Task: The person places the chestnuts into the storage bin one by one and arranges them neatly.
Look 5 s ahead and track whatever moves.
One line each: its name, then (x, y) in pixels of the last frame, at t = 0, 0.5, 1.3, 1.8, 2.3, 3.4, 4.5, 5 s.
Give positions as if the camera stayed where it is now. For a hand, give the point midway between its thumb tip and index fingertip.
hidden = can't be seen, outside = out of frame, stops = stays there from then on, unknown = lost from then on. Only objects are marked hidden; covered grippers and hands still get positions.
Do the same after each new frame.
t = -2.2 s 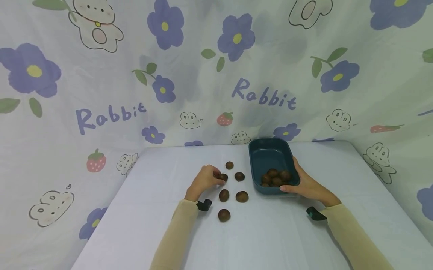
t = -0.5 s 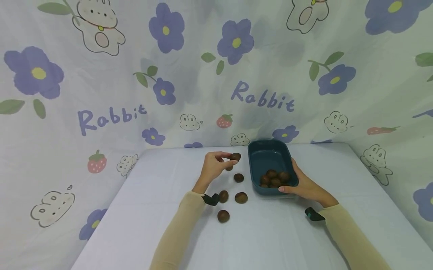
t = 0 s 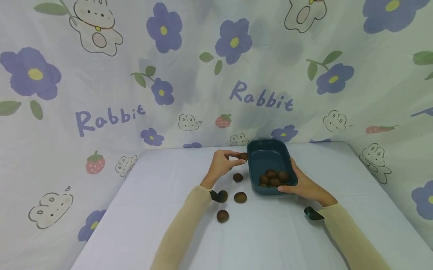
brown chestnut: (244, 156) (251, 158) (258, 163) (259, 168) (260, 170) stops
left hand: (236, 159) (245, 160) (251, 165) (253, 170) (254, 172) (233, 156) (207, 186) (214, 196)

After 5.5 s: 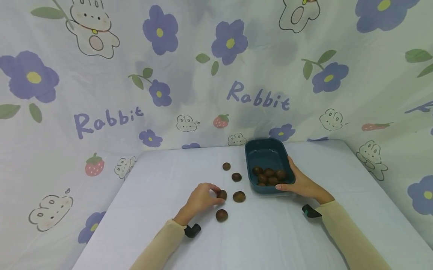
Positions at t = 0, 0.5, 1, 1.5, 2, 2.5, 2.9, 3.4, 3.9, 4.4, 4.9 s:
brown chestnut: (222, 196) (218, 193) (216, 176) (222, 162) (231, 154) (241, 153) (249, 155) (255, 159) (254, 162) stops
left hand: (215, 199) (211, 196) (208, 179) (214, 164) (223, 155) (235, 154) (243, 156) (247, 161) stops

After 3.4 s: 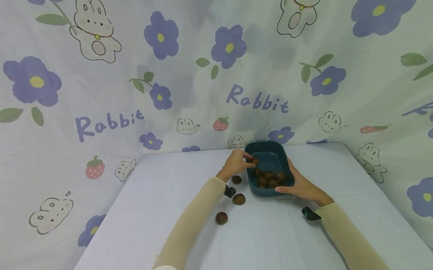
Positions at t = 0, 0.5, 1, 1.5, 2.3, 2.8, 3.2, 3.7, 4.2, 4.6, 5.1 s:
left hand: (247, 164) (249, 165) (249, 165) (250, 165) (251, 167) (251, 165) (236, 157) (218, 154) (215, 156) (215, 160) (218, 165)

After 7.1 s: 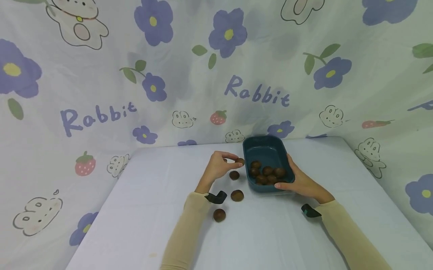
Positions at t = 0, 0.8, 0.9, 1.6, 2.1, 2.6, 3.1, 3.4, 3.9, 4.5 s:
brown chestnut: (239, 162) (254, 170) (254, 171) (256, 175) (256, 177) stops
left hand: (233, 162) (248, 170) (249, 171) (249, 176) (249, 178) (249, 178) (253, 175) (241, 167) (214, 179) (211, 206)

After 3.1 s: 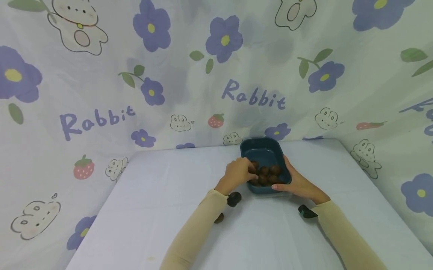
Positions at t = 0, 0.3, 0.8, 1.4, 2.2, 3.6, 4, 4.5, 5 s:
brown chestnut: (219, 218) (219, 218) (219, 218) (219, 218) (218, 218) (226, 168) (230, 155) (240, 151) (248, 154)
left hand: (250, 176) (238, 169) (212, 181) (209, 208) (212, 221) (217, 169) (222, 158) (232, 153) (241, 155)

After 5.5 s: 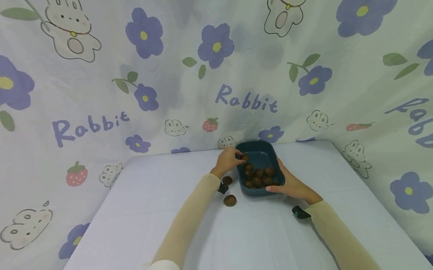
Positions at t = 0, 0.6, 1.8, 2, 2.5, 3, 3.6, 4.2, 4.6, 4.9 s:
left hand: (237, 159) (238, 162) (239, 165) (239, 165) (238, 157) (221, 166) (219, 177) stops

